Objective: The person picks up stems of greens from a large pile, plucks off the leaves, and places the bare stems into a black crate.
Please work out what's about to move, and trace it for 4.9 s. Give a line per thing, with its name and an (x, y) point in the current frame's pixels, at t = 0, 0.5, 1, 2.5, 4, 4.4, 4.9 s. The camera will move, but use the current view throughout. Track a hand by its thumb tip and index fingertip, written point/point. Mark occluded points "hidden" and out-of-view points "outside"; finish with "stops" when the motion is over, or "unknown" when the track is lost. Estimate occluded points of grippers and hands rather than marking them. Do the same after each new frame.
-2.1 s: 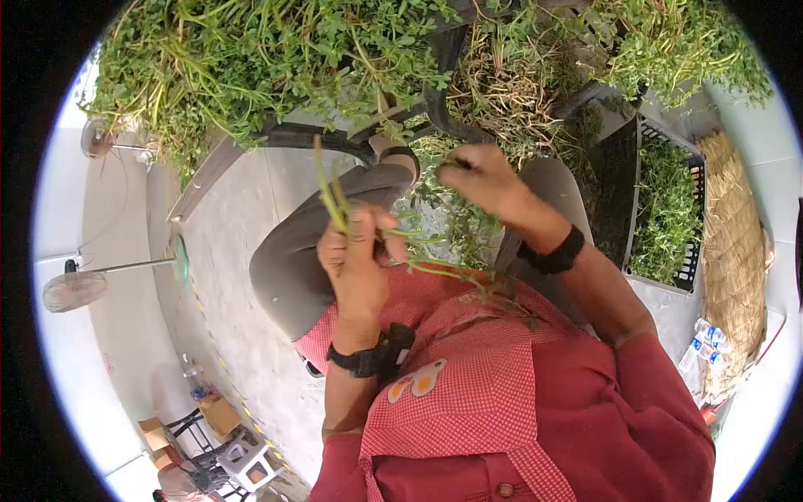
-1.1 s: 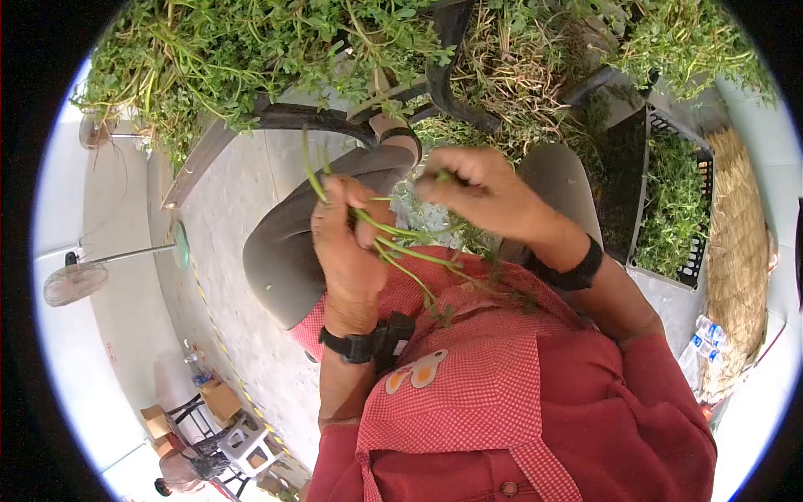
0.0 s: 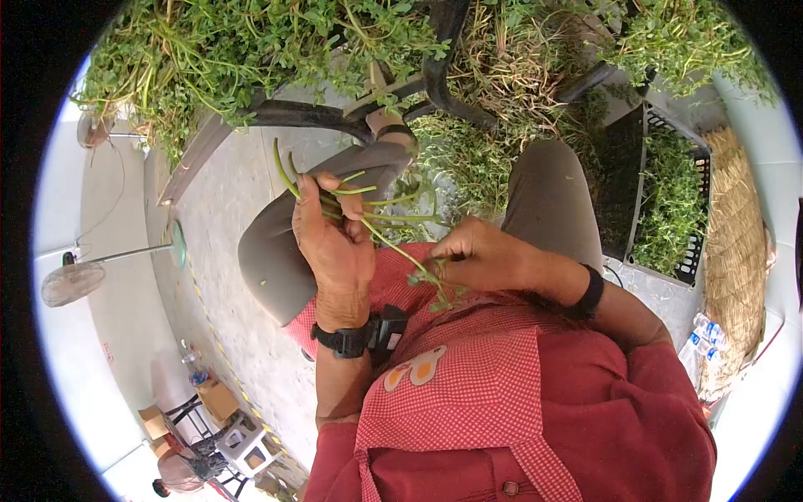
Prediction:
bunch of thick green stems: (349, 215) (347, 222) (323, 244) (311, 245) (302, 237) stops
handful of plucked leaves: (457, 259) (446, 264) (554, 185) (494, 172) (485, 218) (480, 231) (497, 203)
left hand: (302, 180)/(330, 186) (294, 189)/(324, 198) (258, 193)/(291, 217) (238, 201)/(271, 233) (240, 203)/(272, 225) (243, 206)/(276, 224) (236, 218)/(269, 232)
right hand: (445, 281)/(430, 279) (428, 266)/(423, 283) (542, 133)/(531, 164) (459, 178)/(446, 174) (460, 233)/(445, 216) (457, 248)/(461, 236) (479, 163)/(482, 184)

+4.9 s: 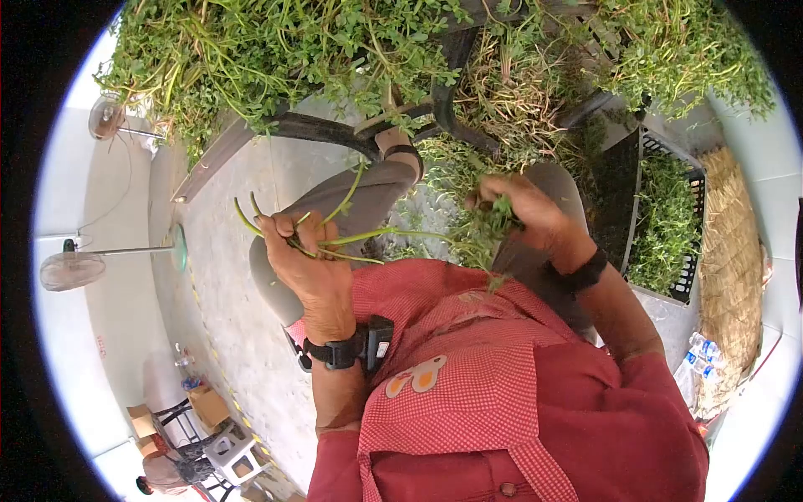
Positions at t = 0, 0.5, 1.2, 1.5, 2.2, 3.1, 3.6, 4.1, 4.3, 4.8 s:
bunch of thick green stems: (321, 242) (322, 243) (348, 238) (355, 197) (388, 198) (388, 238) (383, 232) (399, 211) (408, 209) (401, 214)
handful of plucked leaves: (497, 218) (495, 265) (524, 177) (534, 195) (465, 198) (488, 242) (496, 245) hidden hidden hidden
left hand: (256, 217)/(286, 233) (266, 215)/(295, 227) (307, 201)/(339, 215) (312, 193)/(335, 186) (354, 194)/(388, 186) (335, 201)/(352, 216) (333, 202)/(358, 214) (357, 194)/(394, 183) (370, 192)/(406, 179) (364, 199)/(399, 186)
right hand: (482, 181)/(484, 201) (465, 242)/(458, 254) (508, 161)/(511, 164) (523, 156)/(511, 161) (435, 199)/(436, 198) (466, 208)/(456, 224) (474, 206)/(464, 200) (685, 164)/(703, 151) (567, 186)/(559, 167) (454, 200)/(446, 191)

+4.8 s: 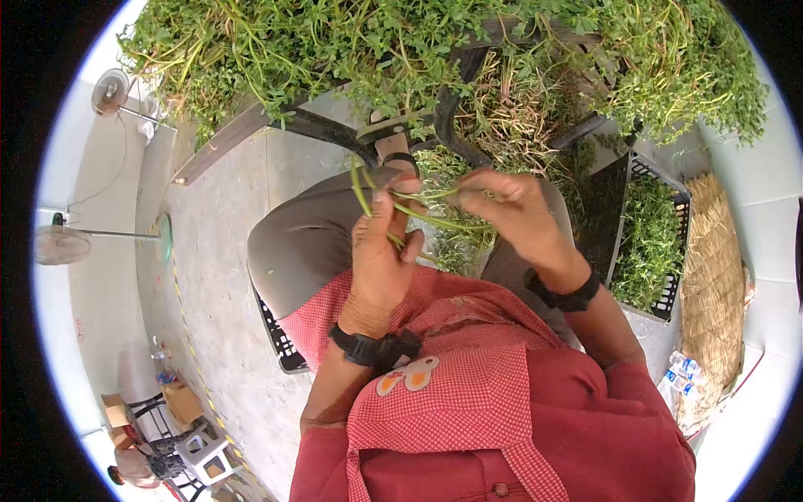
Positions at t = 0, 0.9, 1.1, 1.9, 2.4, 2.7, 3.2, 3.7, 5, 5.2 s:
bunch of thick green stems: (409, 211) (415, 222) (394, 217) (364, 205) (377, 210) (381, 212) (387, 222) (355, 248) (307, 278) (310, 281)
left hand: (376, 193)/(409, 185) (370, 197)/(399, 190) (347, 196)/(371, 194) (311, 202)/(328, 193) (327, 206)/(342, 200) (334, 206)/(350, 202) (333, 214)/(354, 213) (303, 225)/(321, 233) (256, 272)/(266, 271) (258, 277)/(267, 275)
right hand: (461, 201)/(453, 193) (456, 258)/(455, 255) (467, 268)/(460, 258) (569, 194)/(564, 172) (460, 221)/(445, 224) (479, 186)/(441, 204) (507, 186)/(464, 197) (476, 281)/(477, 286) (464, 287)/(461, 283) (467, 291)/(465, 285)

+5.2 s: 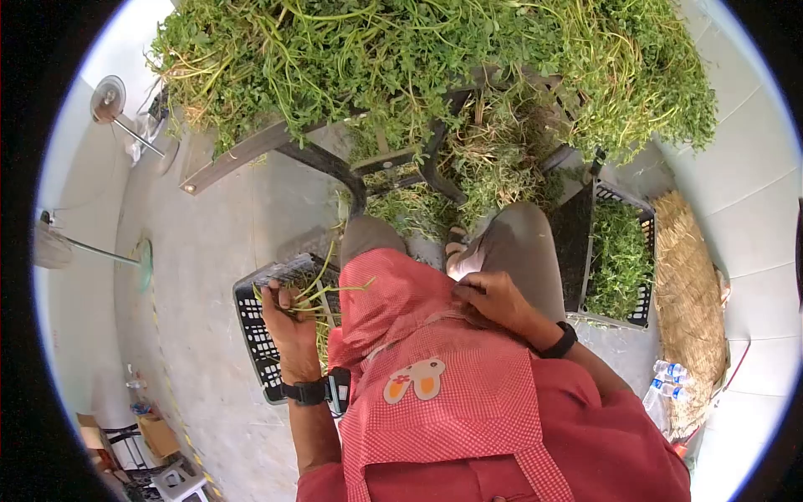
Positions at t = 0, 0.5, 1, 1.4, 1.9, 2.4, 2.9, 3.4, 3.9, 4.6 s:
bunch of thick green stems: (311, 294) (284, 300) (289, 310) (281, 321) hidden hidden hidden hidden hidden hidden
left hand: (261, 285)/(271, 283) (248, 275)/(266, 254) (266, 274)/(284, 257) (233, 295)/(212, 290) (397, 291)/(381, 254) (391, 295)/(380, 257) (409, 296)/(398, 257) (397, 292)/(385, 257) (395, 290)/(379, 256) (396, 289)/(379, 255)
right hand: (459, 294)/(457, 289) (469, 282)/(462, 275) (477, 274)/(474, 264) (471, 273)/(465, 265) (487, 274)/(485, 229) (456, 289)/(438, 249) (492, 180)/(493, 147) outside outside outside

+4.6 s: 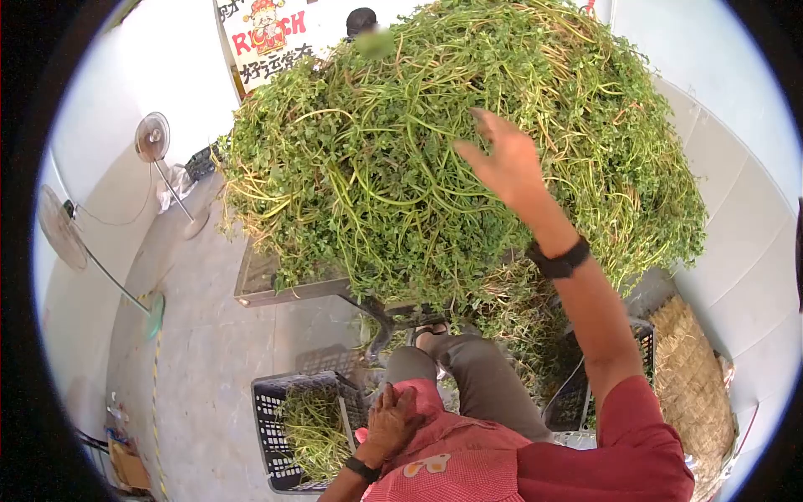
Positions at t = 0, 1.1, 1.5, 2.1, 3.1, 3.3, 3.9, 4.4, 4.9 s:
bunch of long leafy stems: (420, 176) (423, 259) (415, 266) (423, 291) (449, 361) (431, 387) (435, 382) (461, 380) (471, 393)
left hand: (425, 420)/(412, 392) (423, 351)/(413, 324) (427, 305)/(423, 288) (426, 319)/(441, 315) (442, 392)/(450, 399) (412, 388)/(422, 399) (421, 398)/(425, 393) (446, 395)/(442, 378) (477, 399)/(479, 390)
right hand: (460, 142)/(476, 113) (434, 272)/(418, 278) (421, 285)/(428, 298) (423, 180)/(444, 161) (515, 243)/(503, 237) (522, 284)/(509, 278) (536, 308)/(513, 310) (487, 395)/(483, 399) (494, 388)/(482, 385)

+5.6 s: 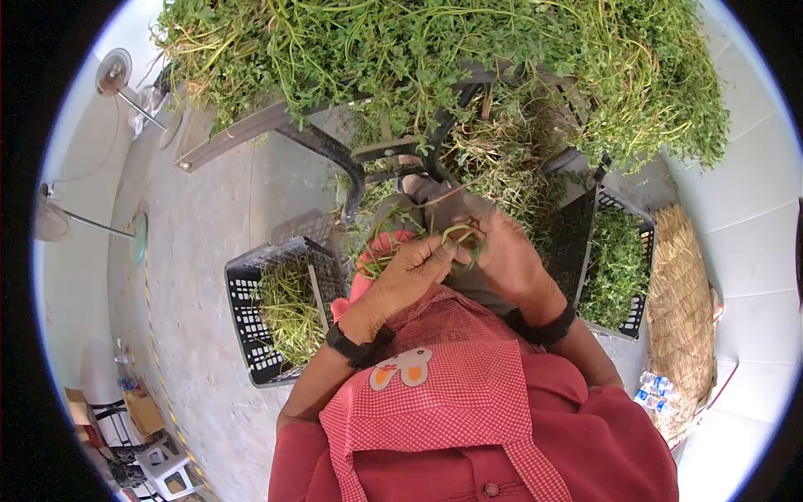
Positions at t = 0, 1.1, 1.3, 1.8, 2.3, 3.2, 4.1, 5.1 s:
bunch of long leafy stems: (433, 247) (278, 248) (287, 250) (322, 247) (395, 221) (336, 268) (366, 233) (371, 302)
left hand: (451, 246)/(466, 260) (179, 212)/(201, 237) (201, 204)/(219, 244) (254, 184)/(272, 204) (393, 200)/(419, 216) (276, 201)/(309, 204) (293, 184)/(311, 180) (321, 226)/(330, 230)
right hand: (492, 208)/(462, 208) (420, 279)/(430, 275) (413, 274)/(419, 270) (410, 237)/(403, 213) (419, 173)/(410, 163) (483, 201)/(474, 164) (422, 220)/(400, 249) (401, 259)/(400, 253)

